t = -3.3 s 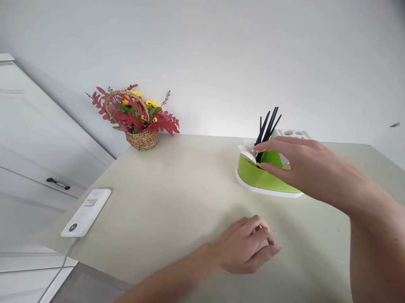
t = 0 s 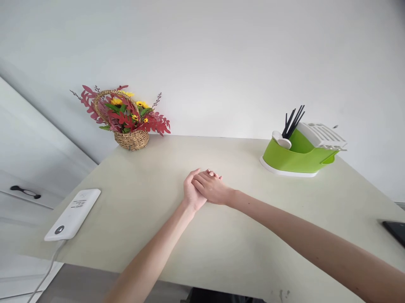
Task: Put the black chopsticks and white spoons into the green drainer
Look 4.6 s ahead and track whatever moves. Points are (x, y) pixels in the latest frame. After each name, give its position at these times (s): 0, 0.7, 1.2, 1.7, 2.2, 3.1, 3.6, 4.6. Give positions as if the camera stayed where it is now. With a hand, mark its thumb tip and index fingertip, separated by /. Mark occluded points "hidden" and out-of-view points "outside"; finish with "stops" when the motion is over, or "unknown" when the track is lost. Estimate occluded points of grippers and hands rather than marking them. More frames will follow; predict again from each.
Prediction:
left hand: (201, 168)/(205, 171) (179, 167)/(189, 162) (200, 161)/(200, 155) (208, 160)/(198, 150) (208, 156)/(199, 148) (207, 152)/(200, 145) (207, 153)/(199, 146) (211, 159)/(200, 150)
right hand: (202, 187)/(193, 186) (216, 175)/(215, 161) (214, 176)/(215, 164) (216, 171)/(215, 161) (217, 164)/(218, 155) (220, 156)/(222, 148) unknown

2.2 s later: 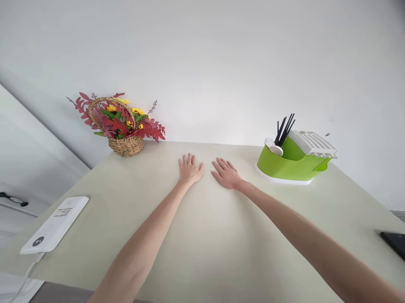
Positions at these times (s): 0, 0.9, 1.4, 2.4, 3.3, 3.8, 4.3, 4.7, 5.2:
green drainer with white rack: (294, 162) (294, 162) (294, 162) (294, 162) (294, 162) (294, 162) (294, 162) (292, 159) (281, 160)
left hand: (203, 163)/(195, 155) (203, 159)/(196, 152) (202, 160)/(195, 153) (206, 166)/(195, 157) (205, 174)/(198, 163) (195, 167)/(191, 159) (195, 164)/(191, 157) stops
right hand: (212, 172)/(213, 162) (215, 163)/(218, 156) unknown

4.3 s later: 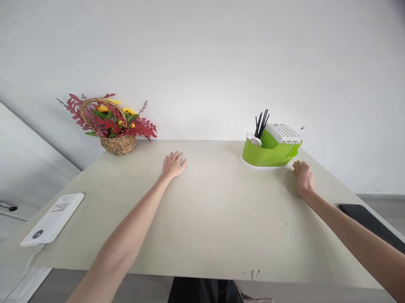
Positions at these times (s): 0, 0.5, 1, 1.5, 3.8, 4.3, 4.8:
green drainer with white rack: (272, 149) (269, 151) (260, 151) (238, 156) (217, 166) stops
left hand: (186, 160)/(182, 154) (187, 157)/(183, 152) (187, 158)/(184, 152) (187, 158)/(183, 153) (184, 157)/(198, 156) stops

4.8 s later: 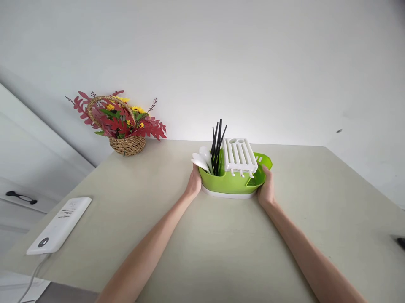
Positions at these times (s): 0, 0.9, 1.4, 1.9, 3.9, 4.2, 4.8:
bunch of black chopsticks: (216, 148) (216, 148) (216, 148) (218, 147) (131, 205) (125, 209) (134, 209)
left hand: (196, 160)/(208, 160) (198, 163)/(203, 164) (193, 132)/(195, 140) (234, 128)/(224, 125) (159, 170)/(153, 171) (160, 172)/(151, 175) (157, 176)/(157, 178)

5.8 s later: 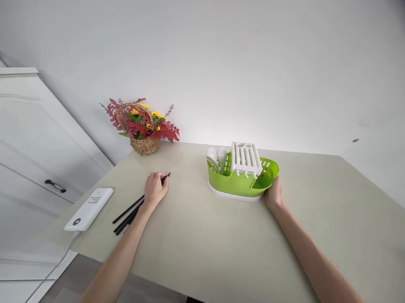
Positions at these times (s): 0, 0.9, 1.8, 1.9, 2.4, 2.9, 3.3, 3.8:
bunch of black chopsticks: (134, 210) (163, 208) stops
bunch of white spoons: (216, 160) (216, 160) (222, 151) (223, 151) (224, 152) (225, 151) (225, 149) (210, 145)
left hand: (166, 178)/(165, 177) (210, 155)/(204, 145) (223, 158)/(223, 149) (224, 158)/(223, 149) (222, 158)/(224, 147) (228, 157)/(227, 146) (229, 152)/(226, 141) (204, 127)/(201, 120)

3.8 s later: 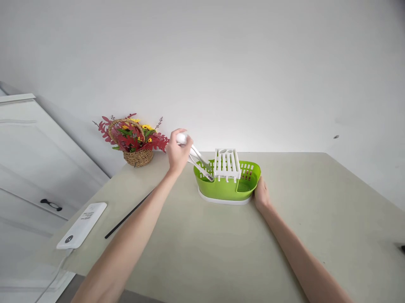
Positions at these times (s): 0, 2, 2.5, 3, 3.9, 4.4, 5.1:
green drainer with white rack: (227, 180) (227, 180) (227, 180) (227, 180) (227, 180) (227, 179) (202, 164)
bunch of white spoons: (194, 155) (160, 210) (165, 212) (167, 210) (166, 206) stops
left hand: (189, 139)/(185, 132) (175, 192)/(176, 190) (178, 189)/(177, 189) (178, 187)/(177, 184) (178, 163)/(179, 162) (248, 179)/(246, 159) (202, 156)/(207, 144)

